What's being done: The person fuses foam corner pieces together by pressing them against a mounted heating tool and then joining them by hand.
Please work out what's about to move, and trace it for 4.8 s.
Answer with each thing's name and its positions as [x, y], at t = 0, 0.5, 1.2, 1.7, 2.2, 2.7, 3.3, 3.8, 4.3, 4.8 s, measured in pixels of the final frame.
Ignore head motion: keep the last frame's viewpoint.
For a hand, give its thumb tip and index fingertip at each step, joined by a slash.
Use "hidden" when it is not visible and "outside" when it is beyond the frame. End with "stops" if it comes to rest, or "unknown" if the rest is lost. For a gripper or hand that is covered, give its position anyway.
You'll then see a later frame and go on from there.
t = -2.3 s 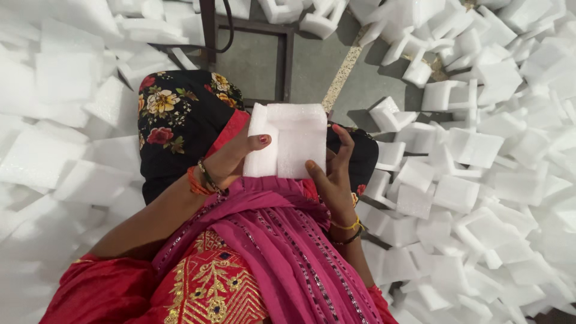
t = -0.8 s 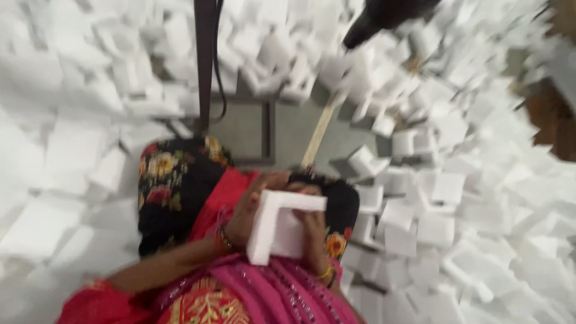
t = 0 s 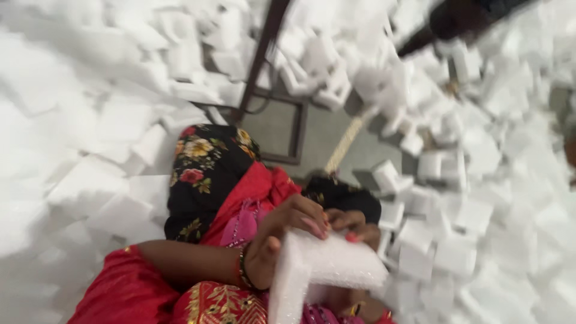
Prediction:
white foam corner protector: [322, 270] [307, 224] hidden hidden hidden hidden hidden hidden hidden hidden
flat white foam square: hidden [76, 110] [136, 99] [203, 152] [189, 152] [304, 171] [281, 210] [291, 179] [294, 184] [302, 168]
L-shaped white foam piece: hidden hidden hidden hidden hidden [347, 195] [326, 207] [332, 199] [324, 200] [331, 177]
left hand: [271, 242]/[316, 238] [277, 196]/[299, 184] [158, 122]/[117, 97] [197, 148]/[198, 136] [188, 139]/[187, 134] [290, 188]/[294, 184] [288, 180]/[318, 199] [288, 187]/[299, 146] [293, 188]/[299, 155] [290, 153]/[317, 132]
right hand: [300, 213]/[305, 192] [289, 192]/[286, 175] [448, 249]/[446, 238] [340, 107]/[345, 101] [326, 92]/[335, 83] [358, 206]/[361, 192] [296, 227]/[296, 218] [302, 225]/[369, 194] [298, 224]/[362, 195] [318, 190]/[363, 164]

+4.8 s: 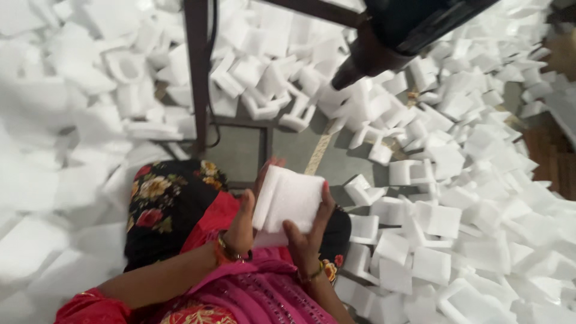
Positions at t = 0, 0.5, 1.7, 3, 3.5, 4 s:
flat white foam square: [265, 198] [325, 73] [252, 218] [252, 225] [263, 233] [264, 229]
L-shaped white foam piece: [295, 203] [339, 105] [282, 229] [280, 231] [292, 236] [293, 234]
left hand: [246, 186]/[273, 161] [321, 86]/[338, 55] [267, 236]/[247, 182] [249, 225]/[251, 185] [272, 234]/[268, 197] [261, 243]/[266, 203]
right hand: [283, 218]/[325, 186] [354, 82]/[363, 68] [269, 267]/[316, 206] [264, 260]/[312, 217] [280, 256]/[324, 217] [277, 255]/[322, 222]

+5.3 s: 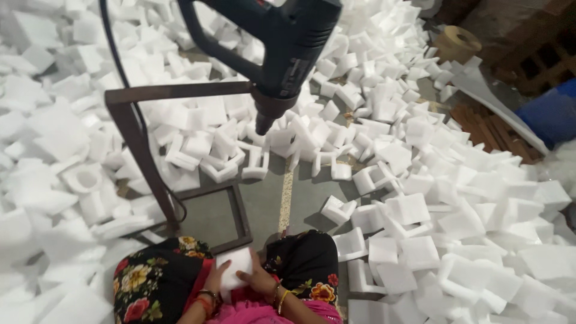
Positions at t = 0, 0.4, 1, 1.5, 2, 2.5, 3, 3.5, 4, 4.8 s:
flat white foam square: [222, 268] [224, 261] [224, 262] [231, 248] [238, 226] [248, 144] [255, 192] [257, 251] [219, 271] [208, 274]
L-shaped white foam piece: [238, 267] [239, 259] [241, 257] [255, 241] [264, 224] [271, 142] [276, 190] [290, 251] [246, 264] [234, 251]
left hand: [234, 252]/[228, 242] [239, 246]/[233, 240] [227, 244]/[223, 233] [237, 242]/[229, 217] [240, 234]/[239, 211] [223, 128]/[248, 119] [248, 187]/[248, 166] [253, 281]/[245, 239] [222, 267]/[218, 228] [210, 272]/[223, 247]
right hand: [234, 268]/[249, 241] [238, 261]/[248, 241] [236, 270]/[253, 237] [246, 275]/[278, 221] [252, 257]/[291, 211] [269, 148]/[281, 128] [269, 208]/[299, 179] [277, 295]/[319, 264] [264, 298]/[275, 247] [251, 262]/[249, 224]

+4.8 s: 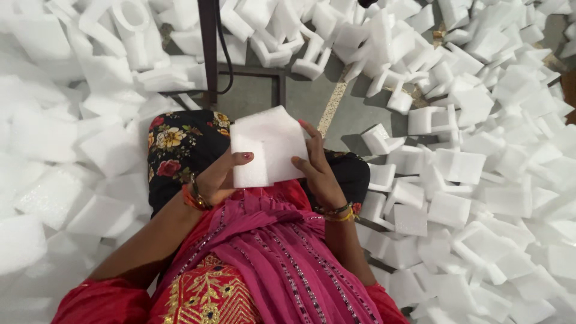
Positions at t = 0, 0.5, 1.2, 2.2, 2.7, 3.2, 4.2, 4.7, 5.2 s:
flat white foam square: [245, 157] [257, 160] hidden hidden hidden hidden hidden hidden hidden
L-shaped white foam piece: [311, 58] [311, 58] [311, 58] [321, 124] [232, 132] [266, 142] [333, 60] [369, 52] [324, 145]
flat white foam square: hidden hidden hidden hidden [222, 135] [239, 140] [308, 58] [331, 62] [288, 144]
left hand: [250, 156]/[264, 136] [270, 162]/[274, 142] [236, 164]/[244, 172] [135, 71]/[106, 61] [198, 126]/[232, 120] [241, 136]/[236, 108] [291, 28]/[320, 29] [324, 36]/[334, 14] [303, 184]/[286, 110]
right hand: [292, 162]/[300, 121] [291, 171]/[298, 137] [410, 125]/[404, 113] [340, 132]/[346, 119] [255, 161]/[267, 121] [273, 176]/[314, 134] [341, 72]/[341, 47] [358, 82]/[381, 52] [315, 170]/[345, 124]

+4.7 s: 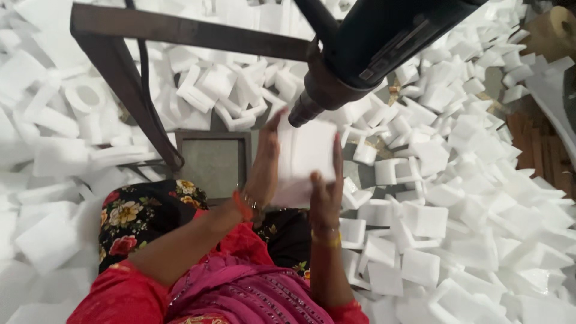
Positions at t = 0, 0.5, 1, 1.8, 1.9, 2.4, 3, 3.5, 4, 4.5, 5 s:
L-shaped white foam piece: [312, 162] [272, 259] [245, 268] [266, 233] [273, 205] [306, 106] [292, 242] [269, 299] [207, 292] [228, 297] [278, 225]
flat white foam square: [284, 155] [243, 243] [218, 251] [238, 225] [247, 197] [290, 97] [265, 224] [246, 257] [188, 271] [205, 280] [257, 235]
left hand: [272, 138]/[284, 111] [259, 291]/[238, 211] [227, 267]/[217, 205] [215, 196]/[246, 176] [222, 169]/[258, 160] [266, 55]/[299, 65] [260, 230]/[272, 190] [253, 318]/[242, 268] [209, 318]/[206, 249] outside/[213, 280] [209, 232]/[223, 225]
right hand: [312, 173]/[333, 139] [274, 267]/[303, 214] [244, 289]/[289, 231] [261, 239]/[303, 202] [274, 212]/[304, 179] [313, 98]/[333, 75] [288, 250]/[335, 220] [272, 296]/[322, 277] [257, 295]/[273, 249] [270, 275]/[263, 254] [308, 239]/[314, 230]

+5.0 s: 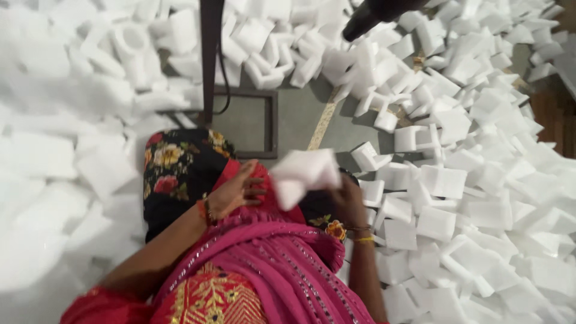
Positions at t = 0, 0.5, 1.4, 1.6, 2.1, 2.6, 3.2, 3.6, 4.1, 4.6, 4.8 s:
L-shaped white foam piece: [263, 76] [263, 76] [301, 133] [307, 158] [277, 137] [293, 196] [320, 183] [325, 186] [343, 96] [365, 83] [367, 135]
flat white foam square: hidden hidden hidden hidden [196, 113] [253, 172] [284, 176] [291, 173] [321, 82] [341, 69] [333, 128]
left hand: [249, 167]/[258, 167] [172, 153]/[178, 155] [121, 120]/[93, 105] [78, 124]/[64, 113] [191, 138]/[158, 116] [218, 152]/[267, 163] [284, 187]/[288, 143] [294, 180]/[294, 145] [305, 64]/[327, 61] [331, 33]/[345, 30] [334, 111]/[338, 79]
right hand: [335, 189]/[340, 182] [306, 104]/[308, 95] [306, 125]/[307, 116] [314, 143]/[315, 134] [286, 150]/[305, 124] [286, 215]/[301, 187] [304, 208]/[347, 173] [308, 211]/[350, 176] [352, 99]/[350, 79] [378, 77]/[373, 61] [353, 147]/[384, 116]

